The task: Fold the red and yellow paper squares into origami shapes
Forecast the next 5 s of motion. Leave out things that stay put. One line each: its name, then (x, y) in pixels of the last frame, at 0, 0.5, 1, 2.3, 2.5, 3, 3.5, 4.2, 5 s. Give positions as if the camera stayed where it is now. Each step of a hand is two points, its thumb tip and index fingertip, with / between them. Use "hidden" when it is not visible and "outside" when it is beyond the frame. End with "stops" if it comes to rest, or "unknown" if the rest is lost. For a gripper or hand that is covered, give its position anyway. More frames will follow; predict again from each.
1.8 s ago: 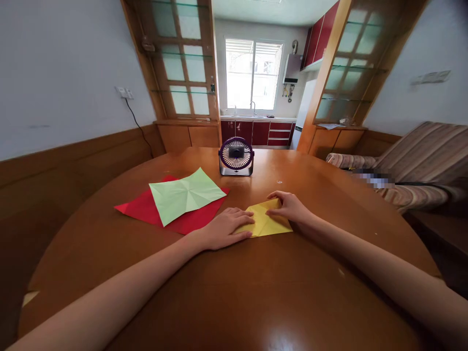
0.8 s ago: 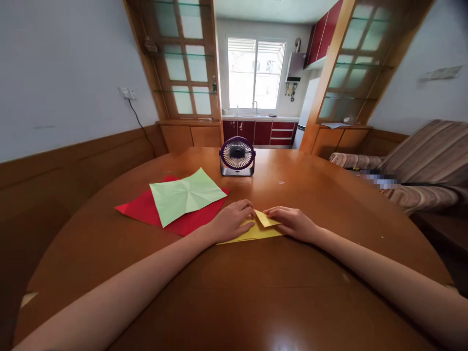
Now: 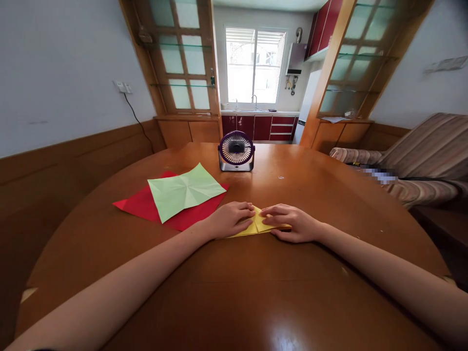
left hand: (253, 222)/(258, 219) (252, 226)/(257, 218) (252, 226)/(257, 219) (262, 227)/(255, 222) (261, 228)/(255, 222) (261, 232)/(255, 218) (260, 230)/(253, 209) (260, 230)/(254, 208) (260, 229)/(256, 198)
right hand: (274, 232)/(264, 226) (273, 234)/(259, 233) (273, 234)/(259, 233) (274, 229)/(264, 229) (274, 229)/(265, 229) (271, 226)/(260, 221) (268, 224)/(256, 215) stops

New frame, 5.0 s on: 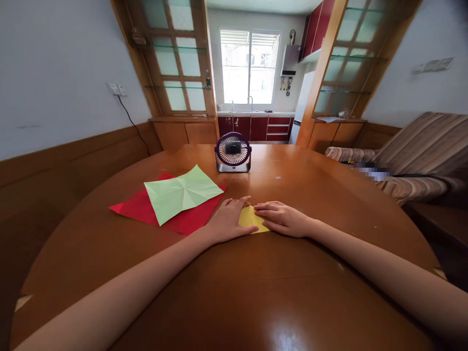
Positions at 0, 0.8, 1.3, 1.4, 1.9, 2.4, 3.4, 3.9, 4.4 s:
left hand: (258, 229)/(253, 199) (258, 227)/(254, 205) (258, 227)/(255, 210) (257, 226)/(254, 210) (260, 225)/(254, 211) (260, 226)/(253, 212) (266, 229)/(271, 216) (261, 225)/(259, 207) (259, 223)/(252, 205)
right hand: (265, 224)/(253, 215) (264, 224)/(253, 218) (279, 224)/(267, 222) (285, 224)/(271, 222) (297, 232)/(284, 232) unknown

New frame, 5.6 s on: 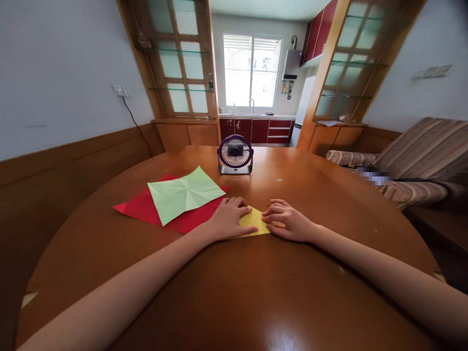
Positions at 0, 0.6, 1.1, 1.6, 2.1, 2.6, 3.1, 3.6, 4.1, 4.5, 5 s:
yellow origami paper: (254, 222) (259, 224) (259, 225) (259, 224) (256, 224) (258, 231) (255, 212) (258, 216) (257, 216) (257, 216) (255, 212)
left hand: (259, 230)/(254, 211) (258, 230)/(262, 216) (258, 229)/(261, 220) (257, 228)/(261, 214) (251, 218)/(256, 209) (253, 224)/(256, 216) (251, 229)/(243, 228) (249, 233)/(251, 230) (247, 224)/(247, 225) (247, 226)/(246, 225) (248, 225)/(243, 228)
right hand: (268, 226)/(262, 225) (270, 225)/(266, 227) (270, 225)/(266, 227) (270, 226)/(266, 227) (271, 226)/(265, 226) (271, 221)/(264, 221) (263, 226)/(264, 212) (265, 227)/(260, 202) (280, 233)/(271, 237) (275, 231)/(266, 231) (266, 213)/(269, 217)

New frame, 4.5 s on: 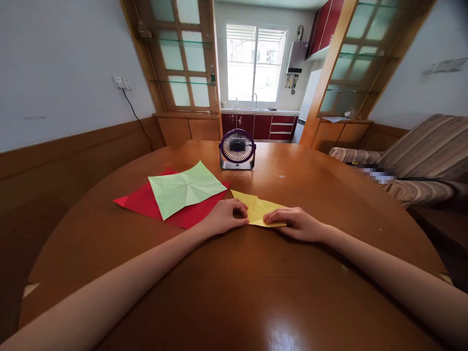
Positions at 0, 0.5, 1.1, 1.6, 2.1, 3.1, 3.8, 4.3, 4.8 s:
left hand: (248, 222)/(247, 220) (249, 221)/(244, 224) (249, 218)/(246, 221) (251, 221)/(247, 219) (252, 220)/(246, 217) (252, 222)/(252, 209) (257, 218)/(255, 209) (258, 220)/(257, 199) (255, 214)/(255, 200)
right hand: (277, 227)/(267, 227) (268, 209)/(271, 213) (264, 208)/(263, 199) (264, 207)/(263, 203) (264, 208)/(263, 205) (263, 208)/(261, 199) (262, 209)/(260, 203) stops

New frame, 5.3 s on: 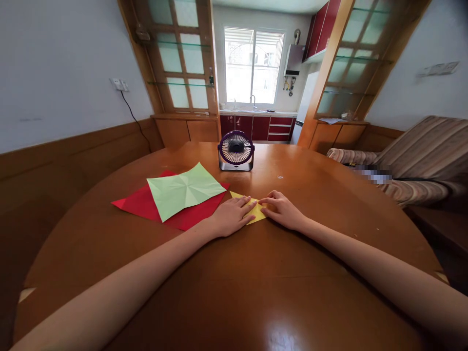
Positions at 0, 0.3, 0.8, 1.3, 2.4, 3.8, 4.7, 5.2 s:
yellow origami paper: (256, 209) (257, 209) (260, 208) (260, 209) (259, 209) (259, 222) stops
left hand: (255, 217)/(256, 203) (255, 216)/(258, 204) (256, 214)/(259, 206) (254, 215)/(258, 204) (259, 217)/(258, 204) (242, 228)/(248, 228) (244, 226)/(248, 228) (243, 226)/(241, 227)
right hand: (262, 209)/(258, 205) (264, 209)/(260, 206) (260, 231)/(247, 229) (270, 225)/(265, 225) (275, 223)/(263, 213) (276, 225)/(260, 220) (267, 223)/(250, 224) (278, 221)/(262, 225)

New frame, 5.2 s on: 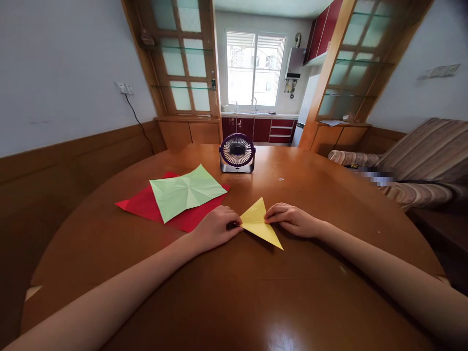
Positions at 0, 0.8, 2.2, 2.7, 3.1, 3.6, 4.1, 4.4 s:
yellow origami paper: (259, 222) (259, 211) (257, 208) (258, 208) (256, 207) (262, 208) (266, 204) (265, 210)
left hand: (244, 228)/(242, 228) (242, 219)/(237, 221) (242, 221)/(240, 220) (241, 222)/(242, 212) (243, 222)/(243, 220) (250, 225)/(247, 225) (252, 218)/(255, 219) (255, 217)/(257, 216)
right hand: (279, 223)/(263, 227) (266, 218)/(269, 225) (264, 215)/(272, 221) (266, 218)/(269, 214) (268, 217)/(271, 219) (265, 220)/(260, 211) (264, 215)/(262, 211) (264, 211)/(263, 209)

